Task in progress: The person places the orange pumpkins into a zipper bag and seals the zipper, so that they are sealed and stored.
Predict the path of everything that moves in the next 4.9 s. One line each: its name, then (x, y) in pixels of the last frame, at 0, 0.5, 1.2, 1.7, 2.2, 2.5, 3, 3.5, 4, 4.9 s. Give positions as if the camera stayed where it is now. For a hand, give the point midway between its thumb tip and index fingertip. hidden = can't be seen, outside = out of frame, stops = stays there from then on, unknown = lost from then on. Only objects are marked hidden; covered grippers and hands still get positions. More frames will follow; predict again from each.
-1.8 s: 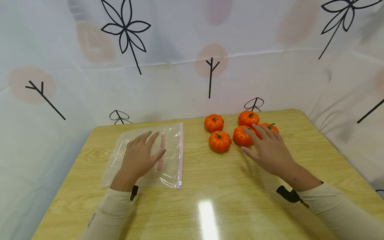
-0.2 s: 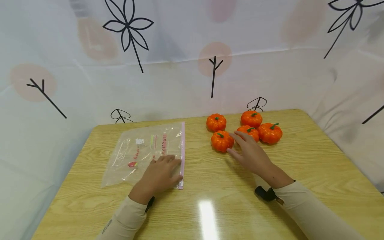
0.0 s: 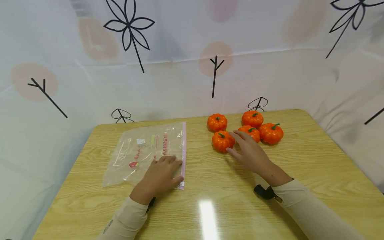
clear zipper bag with pink seal: (150, 155) (151, 157) (153, 159) (154, 160) (154, 161) stops
small orange pumpkin: (223, 141) (223, 141) (222, 142) (222, 145) (222, 150) (221, 152) (220, 155) (221, 155) (221, 155) hidden
left hand: (187, 170) (190, 173) (192, 175) (193, 176) (194, 178) (195, 179) (196, 180) (199, 176) (197, 176) (191, 175)
right hand: (234, 141) (230, 141) (227, 142) (227, 145) (228, 150) (227, 152) (227, 156) stops

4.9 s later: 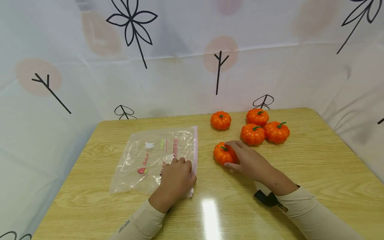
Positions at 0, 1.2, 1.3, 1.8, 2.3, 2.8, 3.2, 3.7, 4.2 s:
clear zipper bag with pink seal: (159, 161) (166, 160) (166, 160) (168, 160) (170, 161) stops
small orange pumpkin: hidden (215, 155) (215, 155) (214, 157) (214, 155) (211, 155) (208, 155) (205, 153) (204, 153)
left hand: (194, 174) (200, 173) (201, 173) (203, 172) (204, 173) (206, 172) stops

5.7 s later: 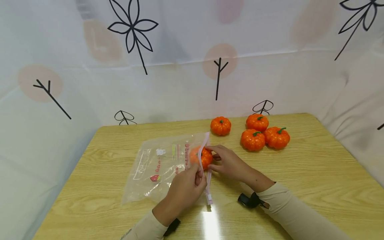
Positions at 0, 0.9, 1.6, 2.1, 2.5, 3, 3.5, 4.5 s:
right hand: (212, 158) (210, 158) (213, 156) (226, 147) (241, 141) (251, 138) (254, 139) (254, 142)

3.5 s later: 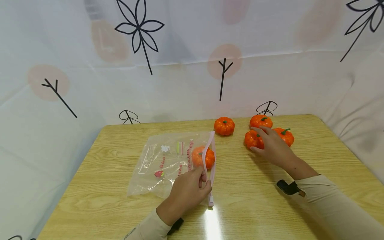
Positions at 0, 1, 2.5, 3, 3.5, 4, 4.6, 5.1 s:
small orange pumpkin: (255, 140) (254, 141) (235, 151) (228, 157) (224, 159) (223, 160) (219, 160) (216, 160)
right hand: (258, 139) (258, 142) (239, 155) (231, 161) (229, 163) (227, 164) (222, 165) (218, 162)

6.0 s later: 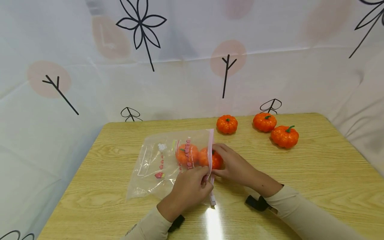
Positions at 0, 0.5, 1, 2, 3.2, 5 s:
small orange pumpkin: (211, 159) (212, 160) (208, 157) (204, 153) (199, 155) (199, 155)
right hand: (216, 160) (216, 161) (217, 160) (214, 153) (233, 138) (235, 123)

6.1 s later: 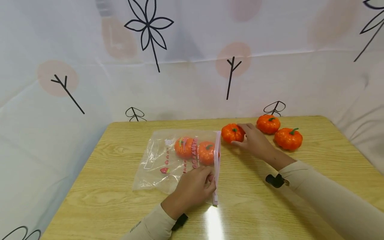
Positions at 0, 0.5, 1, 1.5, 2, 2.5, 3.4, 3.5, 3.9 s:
small orange pumpkin: (233, 133) (236, 145) (233, 156) (230, 160) (224, 161) (218, 161) (212, 157) (212, 157) (216, 161)
right hand: (241, 134) (245, 145) (242, 157) (238, 162) (231, 163) (225, 162) (219, 158) (219, 158) (221, 161)

